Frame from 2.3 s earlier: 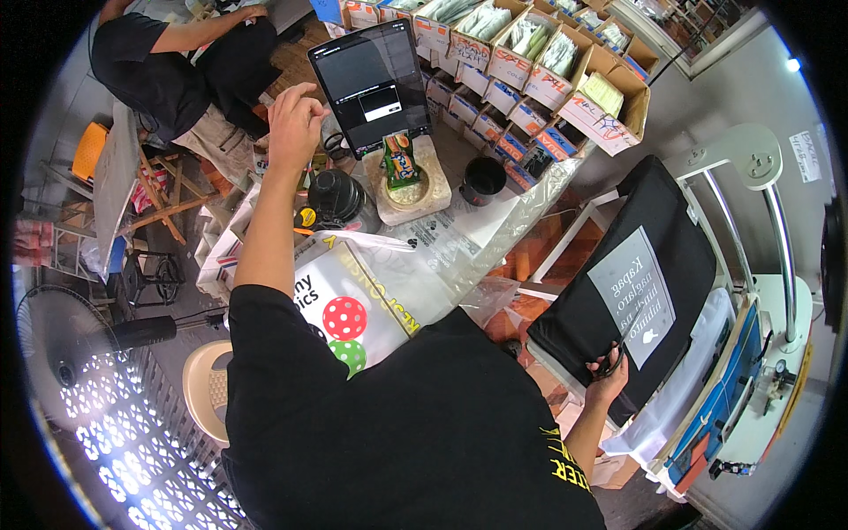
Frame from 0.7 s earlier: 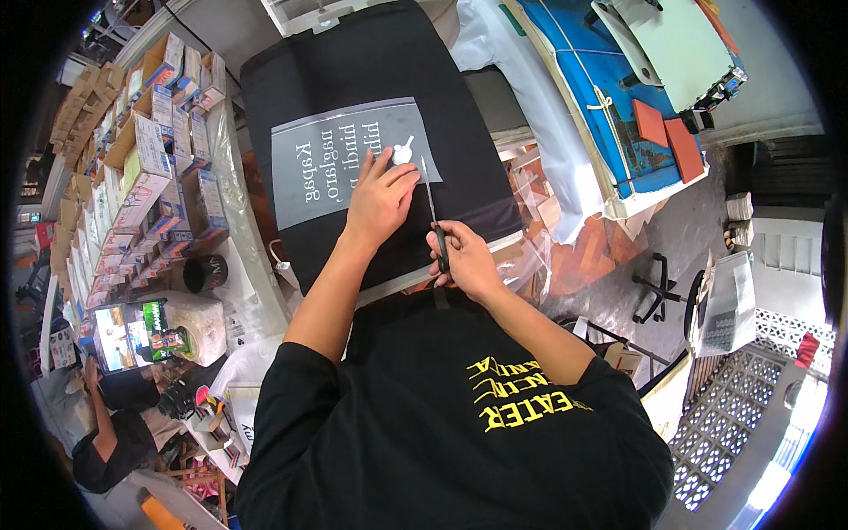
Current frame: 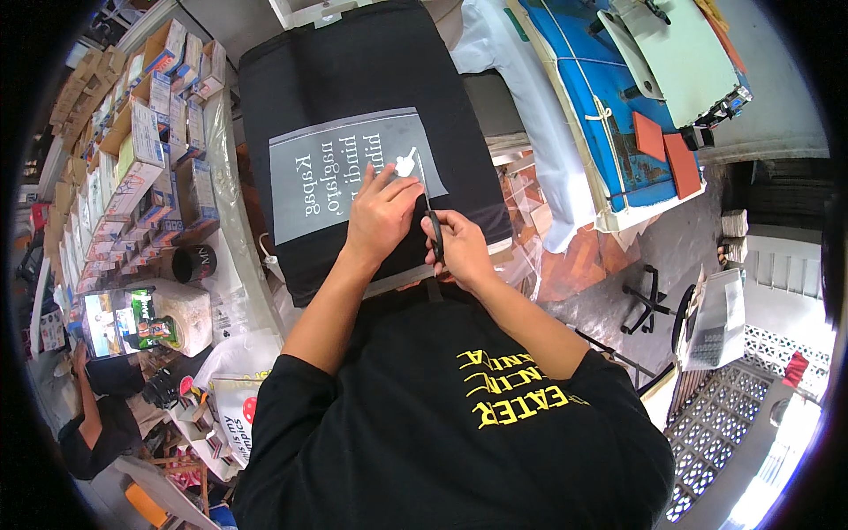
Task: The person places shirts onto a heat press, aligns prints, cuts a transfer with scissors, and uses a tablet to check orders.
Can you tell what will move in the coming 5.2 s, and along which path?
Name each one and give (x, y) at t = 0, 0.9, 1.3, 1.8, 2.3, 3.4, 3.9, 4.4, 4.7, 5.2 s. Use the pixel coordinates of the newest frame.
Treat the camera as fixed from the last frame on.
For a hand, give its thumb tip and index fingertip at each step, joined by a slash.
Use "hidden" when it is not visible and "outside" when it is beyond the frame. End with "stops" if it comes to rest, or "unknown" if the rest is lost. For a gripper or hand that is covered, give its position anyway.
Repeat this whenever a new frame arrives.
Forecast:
black-handled scissors: (432, 216) (433, 196) (452, 213) (457, 251) (424, 230) (418, 206) (418, 202) (408, 154) (442, 226) (408, 238)
transfer sheet with white text: (352, 170) (350, 182) (341, 159) (346, 142) (353, 137) (357, 145) (356, 154) (353, 175) (337, 175) (326, 177)
left hand: (410, 197)/(418, 186) (411, 207)/(419, 199) (379, 198)/(354, 177) (387, 188)/(370, 151) (396, 189)/(397, 183) (400, 196)/(403, 186) (399, 201)/(401, 192) (410, 244)/(397, 219) (347, 203)/(318, 178) (365, 203)/(366, 192)
right hand: (423, 221)/(423, 222) (424, 202)/(424, 203) (451, 226)/(447, 222) (459, 268)/(454, 261) (416, 236)/(417, 236) (411, 212)/(413, 218) (409, 201)/(409, 202) (400, 157)/(401, 163) (450, 244)/(445, 240) (403, 251)/(407, 245)

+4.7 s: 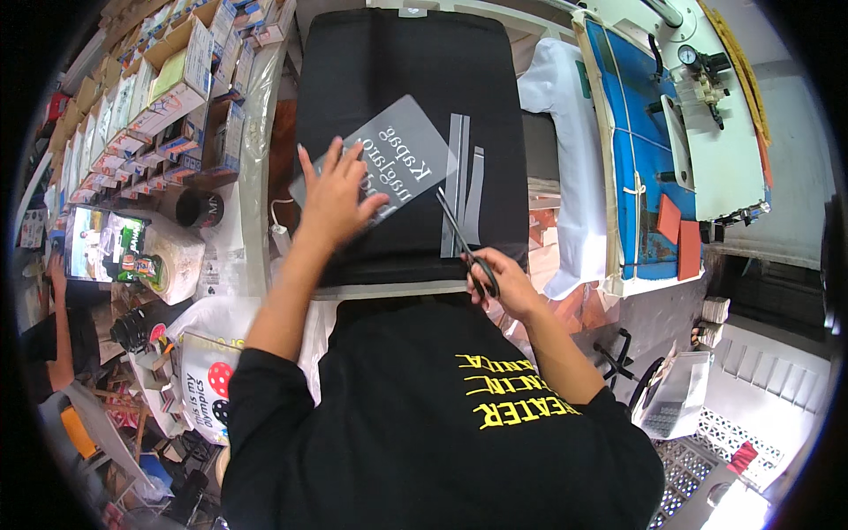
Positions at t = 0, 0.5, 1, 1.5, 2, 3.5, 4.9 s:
black-handled scissors: (466, 248) (431, 249) (431, 249) (432, 221) (454, 252) (427, 221) (511, 205)
transfer sheet with white text: (378, 166) (368, 165) (369, 167) (375, 179) (358, 159) (371, 162) (351, 180)
left hand: (383, 198)/(361, 164) (400, 203)/(406, 194) (404, 202)/(412, 194) (408, 212)/(418, 205) (384, 198)/(366, 169) (409, 210)/(415, 200) (464, 215)/(451, 180)
right hand: (470, 266)/(464, 261) (424, 261)/(426, 255) (423, 255)/(425, 251) (422, 225)/(422, 222) (455, 267)/(450, 260) (418, 224)/(418, 229) (502, 219)/(503, 207)

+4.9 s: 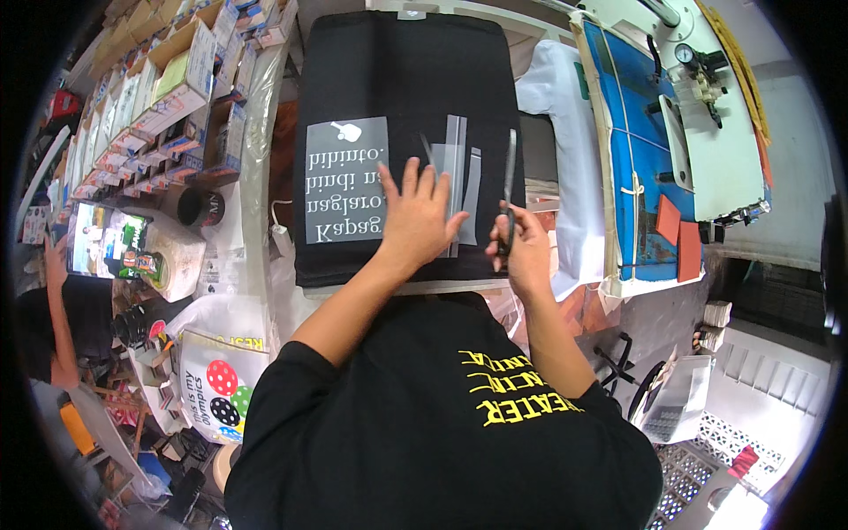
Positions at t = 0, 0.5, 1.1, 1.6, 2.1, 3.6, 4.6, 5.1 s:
black-handled scissors: (507, 205) (737, 207) hidden hidden hidden hidden hidden hidden
transfer sheet with white text: (347, 180) (347, 180) (347, 180) (352, 199) (388, 167) (413, 88) stops
bunch of film offcut strips: (453, 183) (484, 244) (333, 350) hidden hidden hidden hidden hidden
left hand: (461, 215)/(448, 180) (433, 242)/(447, 238) (323, 331)/(324, 328) (313, 333)/(302, 332) (364, 160)/(364, 160) (380, 147)/(385, 123) stops
right hand: (498, 219)/(500, 207) (739, 200)/(743, 179) (783, 129)/(789, 122) (395, 256)/(378, 232) (433, 130)/(435, 117) (437, 157)/(446, 128) stops

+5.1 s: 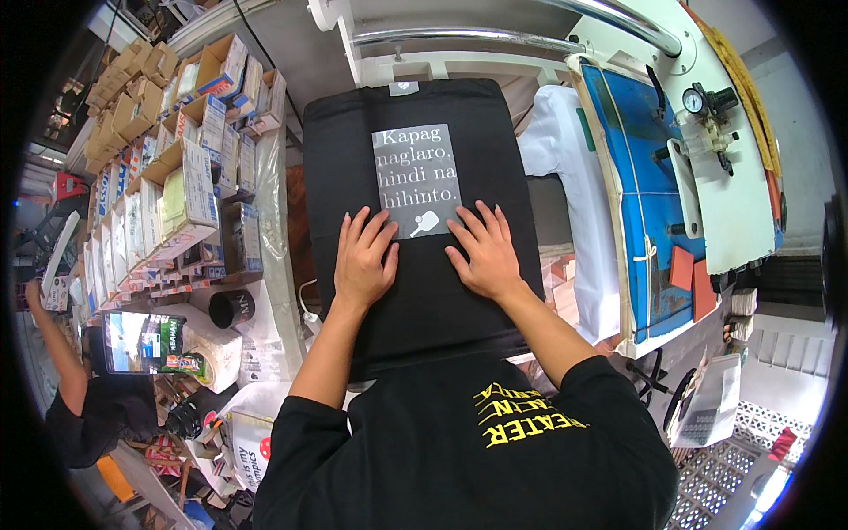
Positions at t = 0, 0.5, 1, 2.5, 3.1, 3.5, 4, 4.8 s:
left hand: (393, 247)/(393, 226) (394, 247)/(395, 226) (394, 246)/(395, 226) (300, 182)/(316, 181) (292, 213)/(291, 176) (290, 212)/(291, 175) (379, 215)/(377, 202) (392, 220)/(386, 205)
right hand: (451, 250)/(454, 222) (453, 248)/(454, 222) (453, 248)/(455, 222) (521, 169)/(509, 170) (540, 177)/(542, 147) (545, 179)/(547, 148) (465, 218)/(467, 199) (563, 205)/(575, 190)

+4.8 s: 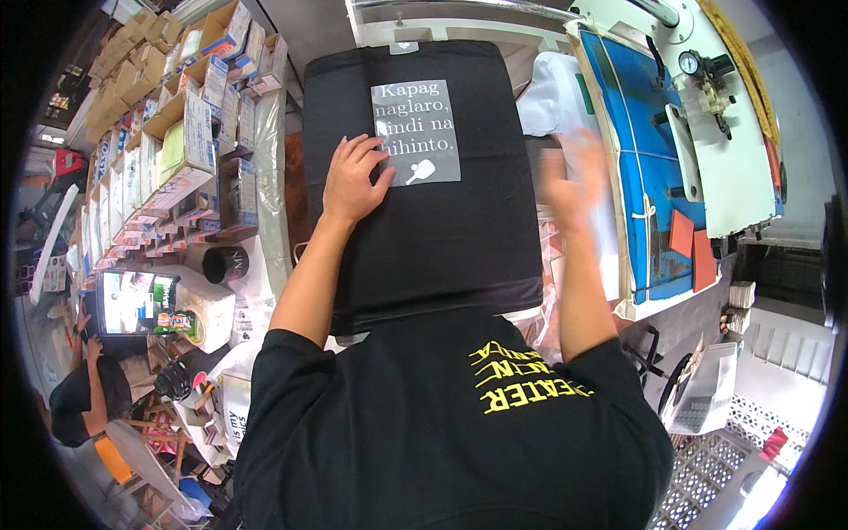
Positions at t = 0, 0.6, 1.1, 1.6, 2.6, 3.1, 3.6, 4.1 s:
blue and white heat press head: (681, 155) (684, 157) (611, 158) (469, 167) (421, 136) stops
white T-shirt with green lettering: (570, 119) (570, 119) (570, 119) (570, 119) (650, 203) (688, 365) outside (615, 498)
left hand: (388, 169)/(383, 155) (377, 186)/(374, 170) (340, 206)/(334, 191) (301, 334)/(295, 325) (567, 285)/(570, 283) (599, 425)/(606, 404) outside (679, 445)/(681, 442)
right hand: (561, 157)/(574, 143) (704, 220)/(725, 231) (630, 251)/(666, 239) (447, 292)/(549, 227) (688, 261)/(686, 253) (805, 253)/(794, 232) unknown

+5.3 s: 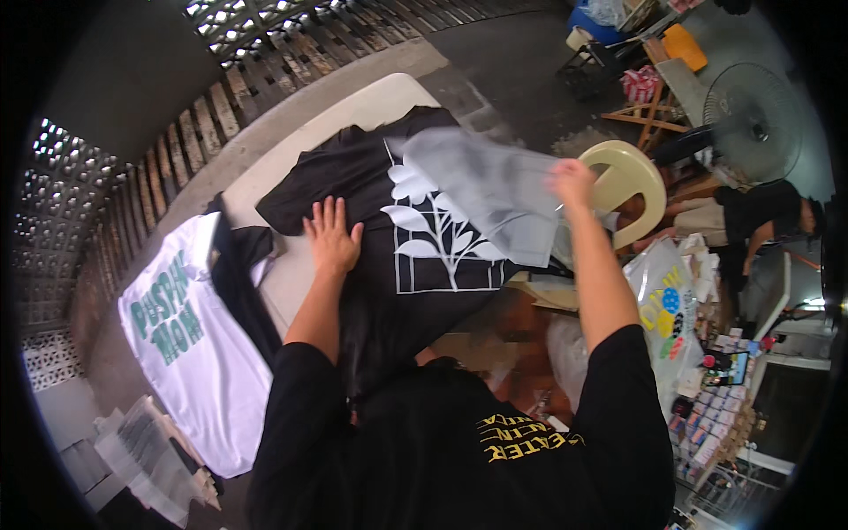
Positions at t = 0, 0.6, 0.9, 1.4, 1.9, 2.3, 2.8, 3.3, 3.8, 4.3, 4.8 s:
black T-shirt with flower print: (404, 245) (411, 242) (423, 253) (634, 385) (616, 483) (617, 494) (570, 489) (580, 472) (596, 527) outside outside
translucent carrier film: (488, 189) (598, 394) (633, 411) hidden hidden hidden hidden hidden hidden hidden hidden
left hand: (357, 224)/(338, 199) (362, 164)/(352, 150) (413, 193)/(393, 179) (581, 398)/(581, 390) (617, 453)/(620, 450) (653, 419)/(659, 416) (719, 383)/(724, 370) (728, 387)/(730, 377) (550, 524)/outside (531, 513)/(533, 515) outside
right hand: (557, 169)/(556, 167) (566, 454)/(565, 450) (609, 444)/(610, 444) (606, 387)/(614, 374) (529, 484)/(531, 481) (547, 511)/(551, 502) (526, 496)/(516, 499) (528, 497)/(519, 497) (539, 521)/(538, 515) outside outside

